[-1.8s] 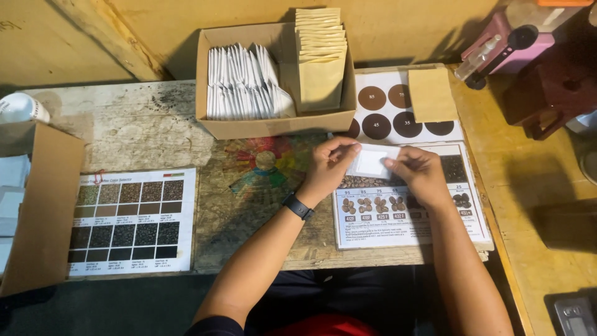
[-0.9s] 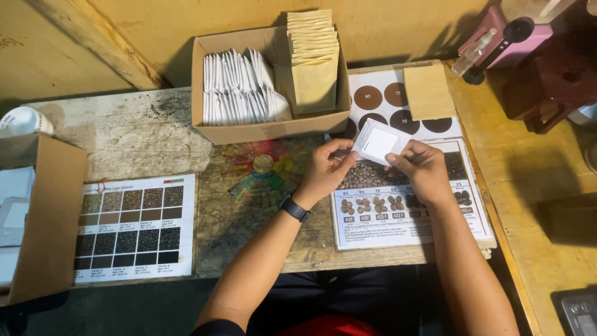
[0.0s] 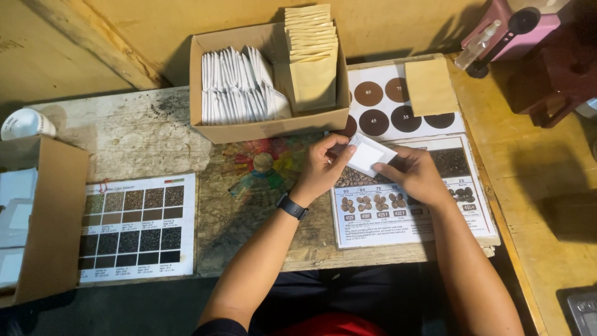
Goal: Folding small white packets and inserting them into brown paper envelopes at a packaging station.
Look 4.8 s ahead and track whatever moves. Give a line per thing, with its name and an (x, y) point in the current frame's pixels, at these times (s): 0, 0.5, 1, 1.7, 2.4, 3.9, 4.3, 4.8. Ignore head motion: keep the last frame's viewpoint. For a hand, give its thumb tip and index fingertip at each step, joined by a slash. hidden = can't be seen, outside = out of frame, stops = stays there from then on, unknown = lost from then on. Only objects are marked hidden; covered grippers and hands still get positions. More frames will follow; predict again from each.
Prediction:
small white packet: (369, 155) (376, 153) (381, 156) (379, 157) (382, 159) (381, 161) (377, 156) (377, 156)
left hand: (355, 147)/(352, 145) (360, 154)/(356, 145) (362, 155)/(359, 153) (359, 151)/(363, 149) (361, 153)/(361, 150) (363, 158)/(359, 157) (361, 156)/(355, 159) (374, 160)/(365, 166)
right hand: (369, 170)/(370, 166) (377, 160)/(378, 156) (379, 163)/(380, 158) (375, 165)/(379, 161) (373, 162)/(376, 161) (374, 167)/(376, 165) (381, 159)/(381, 159) (390, 154)/(389, 159)

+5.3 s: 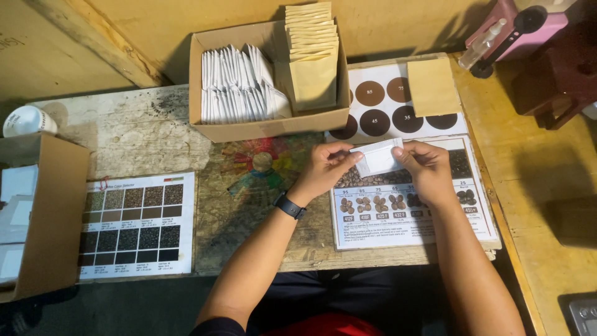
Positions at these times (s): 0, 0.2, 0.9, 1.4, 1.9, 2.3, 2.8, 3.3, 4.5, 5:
small white packet: (378, 157) (383, 158) (375, 170) (373, 174) (370, 174) (362, 185) (364, 184) (370, 167) (377, 172) (379, 172)
brown paper envelope: (434, 87) (434, 87) (434, 87) (434, 87) (447, 91) (389, 159) (387, 156) (387, 157) (343, 174) (345, 172)
left hand: (363, 158)/(357, 153) (360, 157)/(363, 157) (360, 167)/(364, 156) (363, 166)/(362, 155) (361, 163)/(360, 151) (358, 158)/(347, 176) (356, 155)/(343, 168) (349, 142)/(370, 152) (345, 167)/(355, 130) (349, 167)/(365, 135)
right hand: (389, 149)/(388, 153) (397, 144)/(392, 148) (423, 136)/(421, 127) (446, 113)/(433, 111) (472, 95)/(468, 103) (413, 156)/(412, 168) (417, 168)/(427, 153) (393, 192)/(392, 192) (371, 196)/(360, 189) (360, 198)/(350, 186)

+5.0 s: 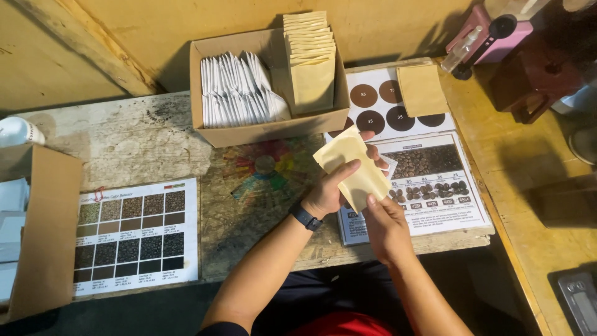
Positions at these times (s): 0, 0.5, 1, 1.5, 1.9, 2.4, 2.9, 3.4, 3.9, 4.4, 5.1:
small white packet: (387, 166) (378, 170) (374, 169) (380, 185) (367, 190) (372, 185) (375, 184) (377, 184) (385, 181) (381, 182) (387, 181)
brown paper envelope: (353, 169) (329, 153) (320, 147) (321, 149) (325, 151) (326, 150) (334, 153) stops
left hand: (359, 162)/(371, 132) (332, 145)/(344, 122) (316, 135)/(330, 114) (316, 136)/(332, 114) (321, 141)/(337, 117) (323, 139)/(339, 115) (335, 146)/(344, 120) (335, 145)/(342, 120) (333, 143)/(343, 120) (331, 143)/(341, 120) (340, 148)/(347, 117)
right hand: (369, 193)/(359, 182) (352, 206)/(351, 182) (374, 190)/(368, 179) (406, 169)/(386, 175) (369, 187)/(366, 178) (369, 186)/(375, 171) (366, 191)/(375, 170) (356, 200)/(378, 168) (359, 189)/(371, 180) (359, 193)/(368, 183) (362, 189)/(374, 182)

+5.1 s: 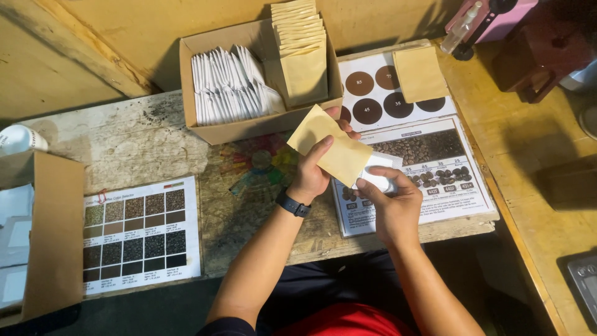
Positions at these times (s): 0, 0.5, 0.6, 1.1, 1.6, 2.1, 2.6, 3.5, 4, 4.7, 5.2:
small white packet: (381, 172) (385, 170) (387, 169) (392, 167) (393, 165) (394, 164) (392, 164) (371, 174) (362, 183) stops
left hand: (330, 139)/(337, 108) (334, 141)/(338, 109) (334, 141)/(339, 108) (337, 143)/(338, 108) (342, 147)/(341, 108) (343, 148)/(342, 108) (345, 150)/(343, 108) (340, 147)/(334, 102) (342, 145)/(345, 109) (347, 153)/(353, 110) (343, 154)/(355, 110)
right hand: (357, 180)/(369, 172) (359, 180)/(371, 172) (359, 179)/(371, 171) (365, 175)/(377, 167) (366, 173)/(381, 164) (368, 174)/(382, 166) (372, 170)/(381, 163) (371, 178)/(388, 153) (367, 171)/(362, 175) (361, 173)/(354, 167) (362, 186)/(358, 180)

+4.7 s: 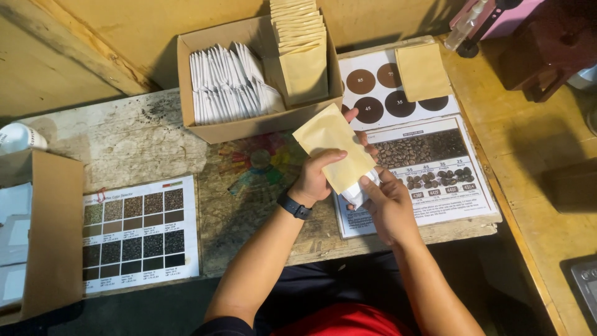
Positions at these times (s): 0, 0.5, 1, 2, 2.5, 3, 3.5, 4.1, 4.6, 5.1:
brown paper envelope: (334, 148) (332, 146) (340, 149) (331, 147) (332, 143) (319, 137) (319, 137) (326, 140) (326, 138) (332, 141)
left hand: (348, 154)/(354, 110) (343, 155)/(356, 110) (354, 166)/(368, 119) (337, 155)/(352, 107) (343, 159)/(356, 110) (327, 145)/(340, 101) (332, 151)/(346, 103) (339, 154)/(355, 110) (344, 156)/(358, 113) (350, 159)/(367, 117)
right hand: (362, 175)/(355, 168) (363, 187)/(359, 181) (361, 179)/(357, 171) (357, 183)/(356, 190) (354, 181)/(355, 190) (351, 183)/(348, 190) (352, 175)/(344, 183) (354, 174)/(347, 176) (353, 177)/(349, 170) (358, 170)/(350, 169)

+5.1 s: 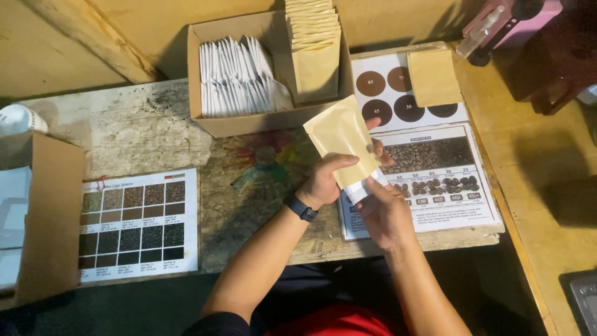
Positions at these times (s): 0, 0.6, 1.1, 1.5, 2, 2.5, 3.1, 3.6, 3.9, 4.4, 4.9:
brown paper envelope: (342, 142) (344, 145) (346, 148) (345, 148) (344, 151) (351, 153) (359, 160) (364, 170) (367, 176) (367, 166) (380, 156)
left hand: (360, 162)/(379, 120) (357, 160)/(381, 123) (356, 163)/(382, 126) (351, 159)/(376, 122) (352, 158)/(380, 128) (363, 170)/(388, 129) (366, 172)/(393, 135) (389, 176)/(403, 164) (391, 186)/(405, 178) (380, 170)/(398, 152) (367, 151)/(362, 161)
right hand: (366, 173)/(358, 171) (366, 182)/(358, 177) (361, 190)/(358, 187) (358, 188)/(356, 184) (363, 192)/(360, 185) (368, 189)/(365, 178) (370, 187)/(368, 181) (374, 181)/(371, 179) (377, 184)/(372, 185) (380, 188)/(375, 190) (392, 168)/(397, 165)

